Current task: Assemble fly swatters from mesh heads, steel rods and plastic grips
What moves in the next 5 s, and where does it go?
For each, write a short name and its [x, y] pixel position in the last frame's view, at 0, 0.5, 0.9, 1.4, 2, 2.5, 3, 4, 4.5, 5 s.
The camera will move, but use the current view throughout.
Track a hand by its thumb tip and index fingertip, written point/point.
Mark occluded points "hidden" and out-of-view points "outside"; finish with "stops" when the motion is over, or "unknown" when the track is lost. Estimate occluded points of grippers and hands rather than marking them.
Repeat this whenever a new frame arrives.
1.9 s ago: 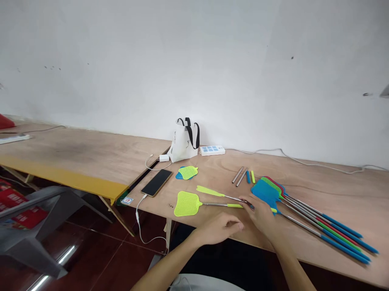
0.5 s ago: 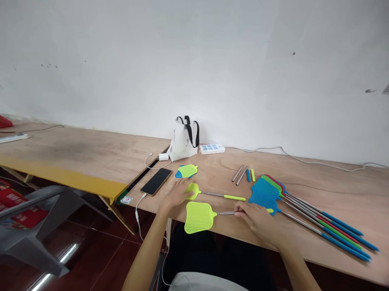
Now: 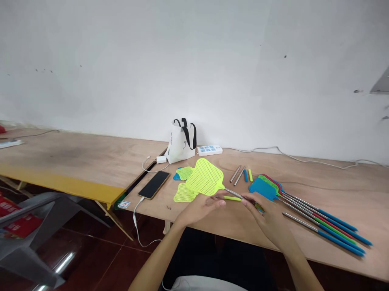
yellow fly swatter: [226, 190] [222, 192] [213, 186] [204, 188] [194, 182] [197, 187] [200, 188] [212, 197] [220, 200] [209, 191]
left hand: [226, 204]/[229, 200] [219, 189]/[226, 193] [198, 176]/[203, 181] [193, 179]/[200, 188] [138, 165]/[149, 173] [121, 170]/[143, 172] [120, 171]/[140, 173] [191, 187]/[200, 196] [214, 193]/[226, 201] [190, 179]/[199, 187]
right hand: [244, 201]/[241, 199] [231, 205]/[223, 205] [237, 205]/[233, 209] [235, 205]/[231, 207] [278, 202]/[274, 201] [277, 203]/[275, 202] [280, 204]/[278, 202] [232, 206]/[226, 207] [226, 207]/[221, 206] [238, 204]/[234, 208]

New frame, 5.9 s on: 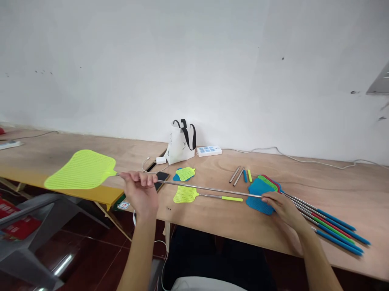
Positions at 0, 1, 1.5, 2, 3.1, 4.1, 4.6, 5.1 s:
yellow fly swatter: [176, 184] [181, 189] [206, 199] [205, 203] [219, 199] [218, 199] [217, 196] [213, 207]
left hand: [117, 171]/[139, 182] [140, 182]/[158, 189] [188, 193]/[199, 202] [199, 199]/[211, 209] [215, 193]/[224, 201] [218, 195]/[228, 203] [220, 193]/[230, 196] [239, 225]/[230, 237]
right hand: [261, 199]/[258, 200] [256, 200]/[253, 201] [242, 207]/[238, 208] [229, 212]/[221, 211] [232, 208]/[226, 205] [229, 209]/[224, 204] [235, 204]/[231, 201] [230, 208]/[223, 210]

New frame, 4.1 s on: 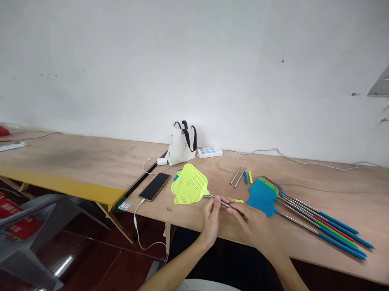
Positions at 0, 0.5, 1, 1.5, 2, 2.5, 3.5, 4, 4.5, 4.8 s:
yellow fly swatter: [219, 200] [217, 197] [214, 208] [210, 204] stops
left hand: [219, 196]/[229, 204] [220, 195]/[231, 197] [239, 226]/[231, 239] [225, 212]/[223, 216] [228, 212]/[223, 218] stops
right hand: [229, 210]/[224, 206] [236, 205]/[231, 203] [230, 209]/[224, 212] [230, 210]/[222, 205] [239, 212]/[238, 200] stops

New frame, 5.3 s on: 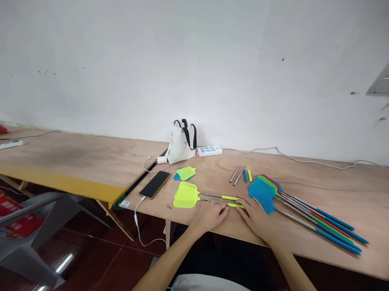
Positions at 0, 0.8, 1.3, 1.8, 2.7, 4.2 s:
yellow fly swatter: [210, 202] [212, 204] [220, 209] [284, 224] [304, 218] [301, 205]
yellow fly swatter: [210, 196] [213, 198] [220, 204] [285, 217] [305, 216] [301, 203]
bunch of blue, green and red fly swatters: [302, 209] [302, 209] [302, 209] [302, 209] [308, 207] [308, 200]
left hand: [228, 209]/[223, 214] [203, 200]/[204, 203] [216, 209]/[220, 209] [225, 212]/[227, 203] [223, 205]/[225, 199] [223, 205]/[225, 199]
right hand: [238, 208]/[235, 205] [236, 209]/[233, 206] [234, 211]/[229, 211] [310, 244]/[301, 234] [294, 214]/[284, 204] [285, 195]/[283, 188]

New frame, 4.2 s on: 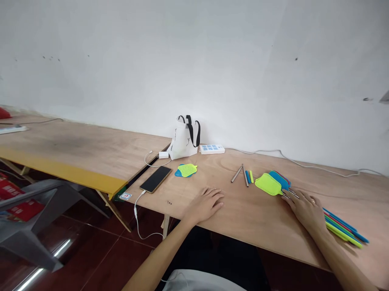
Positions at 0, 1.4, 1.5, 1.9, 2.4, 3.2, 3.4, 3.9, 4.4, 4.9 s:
steel rod: [236, 174] [238, 169] [235, 169] [215, 182] [221, 191] [218, 192] stops
steel rod: [245, 175] [240, 170] [237, 170] [217, 182] [223, 190] [222, 191] stops
blue plastic grip: [248, 177] [242, 172] [239, 173] [222, 188] [231, 208] [229, 208] [231, 209] [234, 208] [238, 198] [233, 199]
yellow plastic grip: [252, 176] [244, 171] [240, 172] [224, 188] [231, 195] [230, 201] [230, 201] [233, 203] [241, 198] [235, 193]
right hand: [286, 198]/[284, 191] [233, 176]/[233, 171] [233, 179]/[230, 173] [226, 202]/[221, 185] [227, 212]/[224, 195] [230, 216]/[224, 211] [233, 216]/[226, 211] [231, 209]/[228, 209] [239, 203]/[234, 202] [234, 202]/[228, 195]

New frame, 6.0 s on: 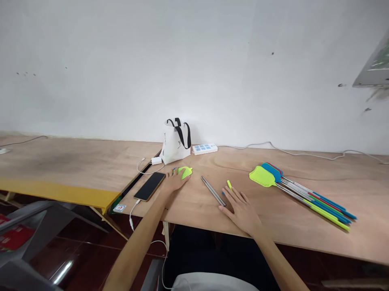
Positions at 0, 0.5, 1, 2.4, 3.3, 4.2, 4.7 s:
steel rod: [212, 192] [212, 192] [218, 194] [212, 202] [215, 200] [208, 200] [208, 201]
steel rod: [215, 191] [215, 191] [219, 191] [213, 201] [213, 201] [215, 193] [215, 196]
blue plastic grip: hidden hidden hidden [240, 197] [240, 197] [239, 205] [239, 205]
yellow plastic grip: [230, 187] [228, 189] [235, 187] [245, 190] [239, 192] stops
yellow mesh swatter head: [184, 172] [188, 186] [183, 192] [177, 196] stops
blue mesh swatter head: hidden [182, 176] [179, 184] stops
left hand: [190, 177]/[184, 169] [197, 188]/[188, 180] [190, 197]/[188, 187] [221, 202]/[216, 201] [217, 202]/[223, 200] [218, 196]/[220, 193] [219, 198]/[221, 195]
right hand: [221, 208]/[221, 190] [230, 205]/[218, 194] [239, 201]/[227, 195] [241, 196]/[235, 189] [239, 196]/[235, 192] [246, 190]/[241, 190] [244, 191]/[239, 192]

